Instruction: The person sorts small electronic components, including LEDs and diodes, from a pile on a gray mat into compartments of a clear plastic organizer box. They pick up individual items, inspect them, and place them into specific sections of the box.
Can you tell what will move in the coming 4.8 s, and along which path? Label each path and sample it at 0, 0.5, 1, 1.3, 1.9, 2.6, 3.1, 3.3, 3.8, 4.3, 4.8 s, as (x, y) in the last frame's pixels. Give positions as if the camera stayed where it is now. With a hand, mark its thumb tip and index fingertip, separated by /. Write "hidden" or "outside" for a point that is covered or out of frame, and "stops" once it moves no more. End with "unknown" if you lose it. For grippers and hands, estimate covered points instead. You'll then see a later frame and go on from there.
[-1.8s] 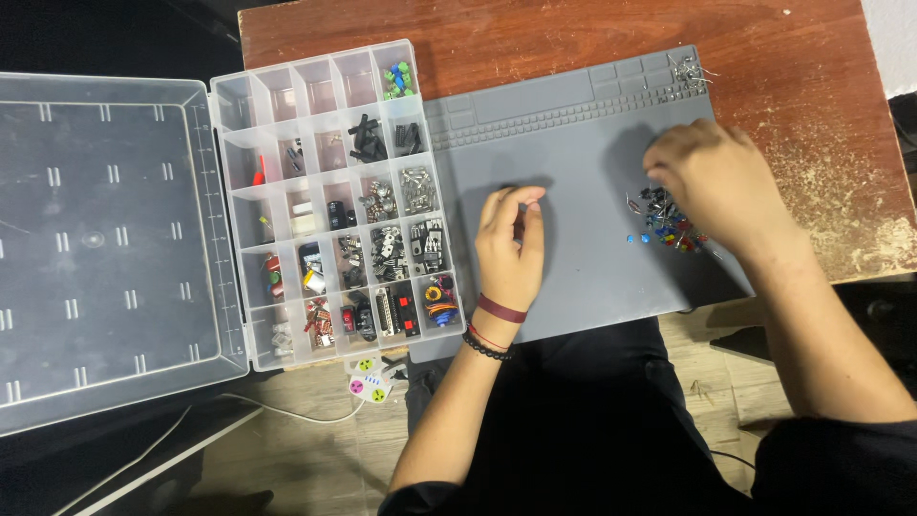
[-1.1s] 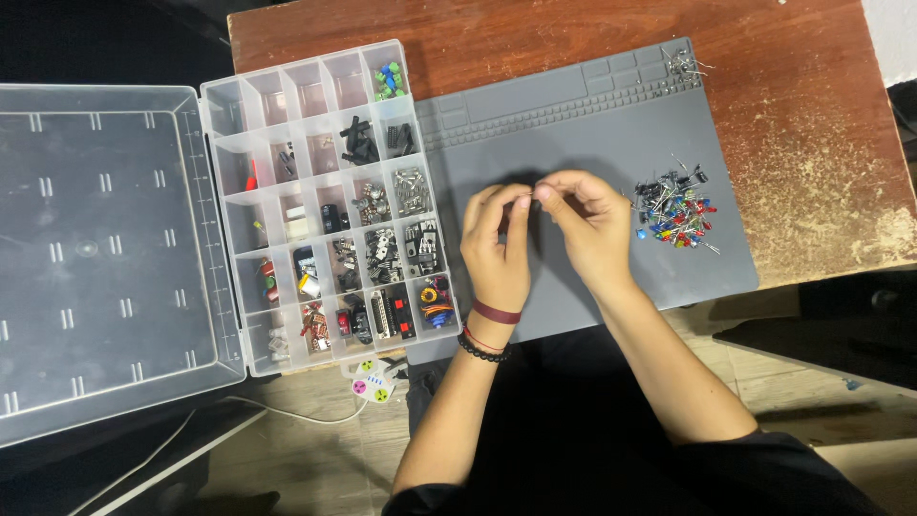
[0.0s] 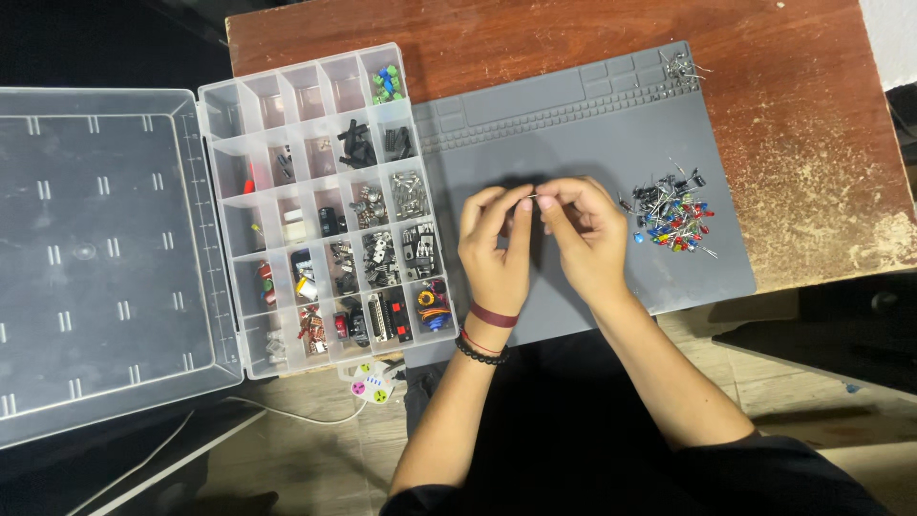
small black capacitor: (534, 196) (538, 199) (523, 205) (521, 204) (517, 202) (545, 198) (552, 204) (553, 207) (538, 196) (523, 211) (359, 170)
left hand: (524, 201)/(529, 190) (531, 203)/(534, 190) (507, 200)/(515, 199) (505, 201)/(513, 206) (517, 201)/(520, 221) (539, 204)/(537, 200) (544, 210)/(546, 205) (557, 212)/(549, 203) (525, 201)/(529, 195) (509, 202)/(524, 234) (526, 230)/(535, 227)
right hand: (544, 197)/(540, 189) (548, 194)/(538, 196) (536, 201)/(527, 193) (529, 203)/(522, 197) (529, 204)/(524, 197) (556, 188)/(545, 206) (555, 190)/(556, 216) (566, 189)/(555, 213) (542, 199)/(541, 189) (536, 214)/(529, 203) (369, 165)/(358, 164)

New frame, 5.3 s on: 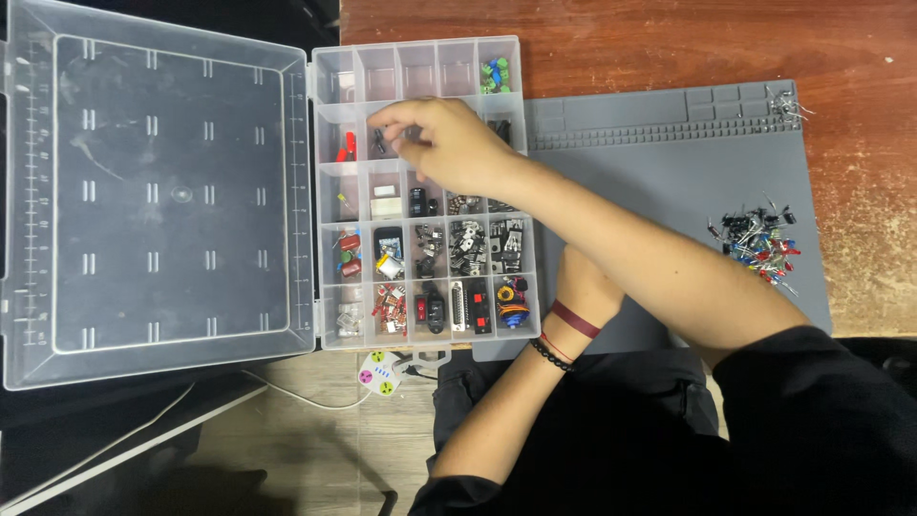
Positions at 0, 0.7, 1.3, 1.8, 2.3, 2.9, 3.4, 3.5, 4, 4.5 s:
black capacitor with long leads: hidden hidden hidden (770, 223) (806, 211) (788, 189) (641, 207) (641, 209) (651, 217) (654, 216)
left hand: (602, 243)/(597, 259) (637, 219)/(645, 242) (639, 219)/(643, 245) (640, 220)/(646, 246) (641, 219)/(646, 246) (642, 218)/(648, 228) (635, 211)/(640, 197) (636, 212)/(641, 197) (643, 212)/(654, 215) (650, 218)/(651, 214)
right hand: (401, 145)/(375, 127) (775, 170)/(776, 148) (779, 232)/(778, 218) (771, 234)/(772, 226) (812, 214)/(800, 208) (799, 194)/(786, 187) (644, 208)/(642, 199) (648, 206)/(644, 201) (666, 209)/(645, 220) (664, 205)/(646, 212)

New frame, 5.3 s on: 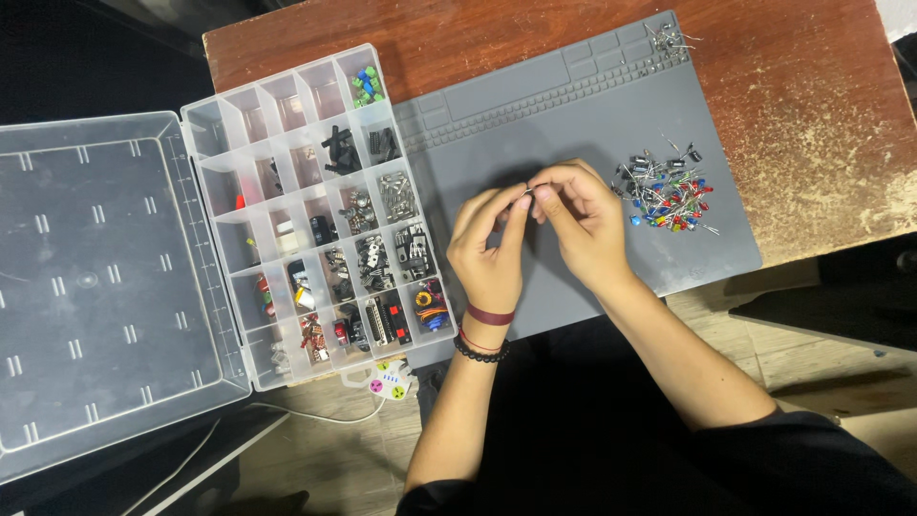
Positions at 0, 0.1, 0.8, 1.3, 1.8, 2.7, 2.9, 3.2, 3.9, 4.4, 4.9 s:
left hand: (526, 197)/(524, 186) (527, 196)/(522, 185) (522, 196)/(522, 191) (528, 197)/(529, 187) (522, 195)/(521, 187) (525, 196)/(527, 187) (530, 197)/(532, 188) (519, 194)/(532, 191) (522, 195)/(514, 174) (521, 196)/(516, 180) (521, 193)/(522, 166)
right hand: (543, 185)/(532, 183) (544, 186)/(533, 184) (544, 184)/(531, 186) (540, 184)/(534, 202) (538, 188)/(528, 179) (541, 186)/(534, 188) (544, 185)/(535, 188) (541, 189)/(532, 195) (538, 183)/(527, 179) (529, 191)/(527, 178) (537, 186)/(533, 186)

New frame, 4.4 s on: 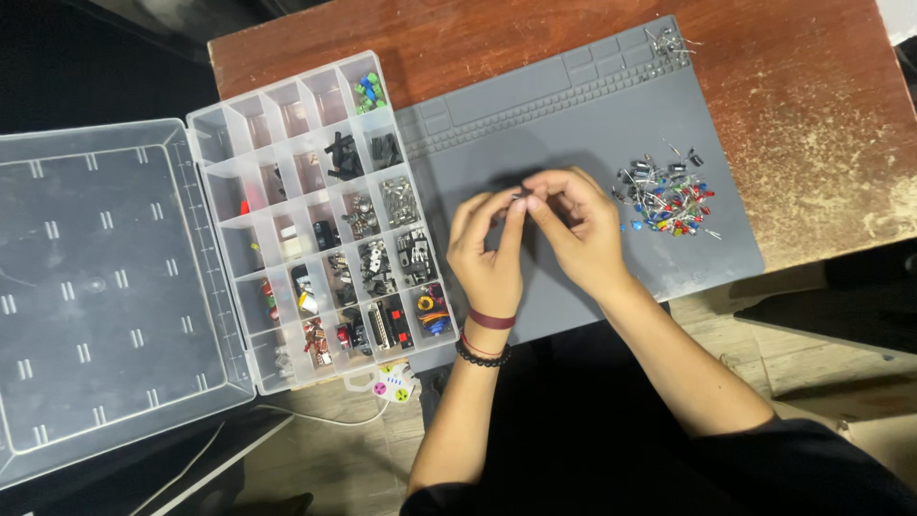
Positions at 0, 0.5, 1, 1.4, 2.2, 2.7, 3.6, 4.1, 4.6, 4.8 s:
black capacitor with long leads: (526, 192) (526, 194) (519, 198) (522, 199) (527, 198) (540, 203) (527, 200) (528, 202) (546, 202) (539, 199)
left hand: (521, 202)/(516, 186) (521, 199)/(522, 172) (517, 200)/(522, 186) (517, 204)/(524, 189) (515, 201)/(531, 196) (528, 203)/(542, 204) (514, 206)/(528, 196) (516, 205)/(532, 201) (538, 209)/(548, 194) (534, 208)/(542, 192)
right hand: (530, 197)/(527, 184) (537, 192)/(533, 192) (536, 194)/(533, 195) (535, 193)/(528, 191) (534, 197)/(535, 191) (558, 187)/(545, 201) (530, 200)/(534, 198) (532, 204)/(535, 205) (557, 182)/(546, 198) (554, 186)/(539, 193)

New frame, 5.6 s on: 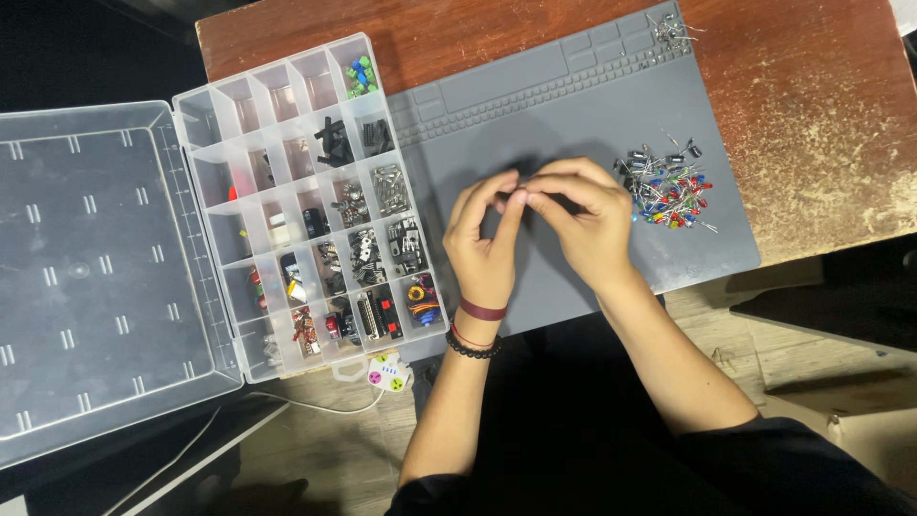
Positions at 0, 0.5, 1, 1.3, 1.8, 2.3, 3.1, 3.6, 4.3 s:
black capacitor with long leads: (521, 188) (527, 185) (521, 191) (531, 184) (549, 184) (547, 180) (536, 185) (535, 187) (547, 177)
left hand: (522, 190)/(515, 174) (519, 192)/(516, 181) (512, 190)/(508, 190) (517, 188)/(513, 188) (520, 196)/(529, 186) (530, 193)/(530, 188) (517, 191)/(517, 191) (516, 192)/(508, 195) (519, 192)/(522, 191)
right hand: (518, 190)/(523, 186) (530, 185)/(532, 170) (521, 195)/(527, 189) (531, 188)/(533, 169) (547, 184)/(533, 190) (544, 180)/(535, 181) (536, 185)/(525, 185) (537, 185)/(524, 185) (553, 176)/(535, 179)

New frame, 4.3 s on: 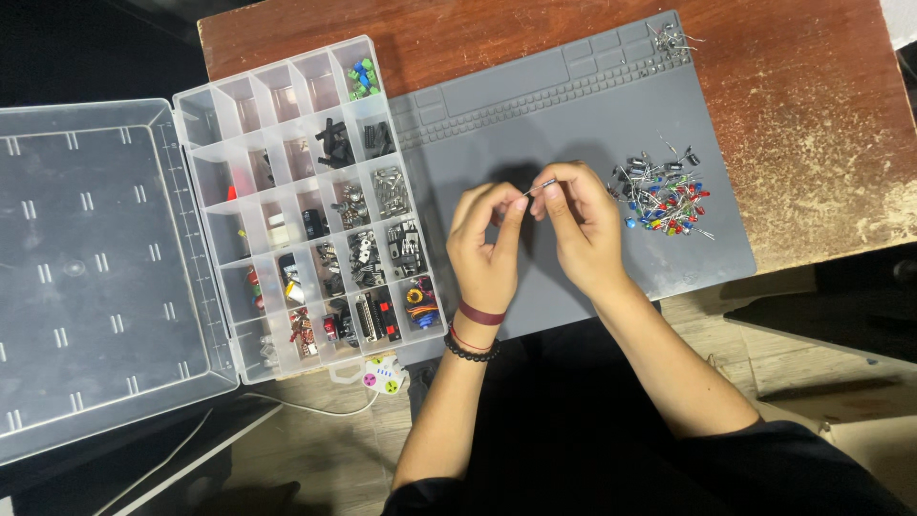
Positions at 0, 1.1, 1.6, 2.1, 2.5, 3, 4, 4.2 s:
black capacitor with long leads: (547, 182) (540, 187) (542, 190) (547, 178) (322, 221) (251, 164) hidden hidden
short dark capacitor: hidden hidden hidden hidden (585, 226) (590, 224) (599, 221) (565, 214)
left hand: (520, 197)/(522, 196) (529, 201)/(520, 185) (520, 200)/(525, 194) (514, 198)/(519, 198) (524, 193)/(519, 174) (519, 203)/(511, 182) (523, 204)/(529, 207) (516, 198)/(517, 201)
right hand: (553, 181)/(535, 184) (544, 186)/(531, 184) (547, 185)/(531, 190) (560, 176)/(546, 176) (327, 225)/(321, 215) (263, 180)/(256, 167) (602, 237)/(594, 214) (563, 227)/(565, 211)

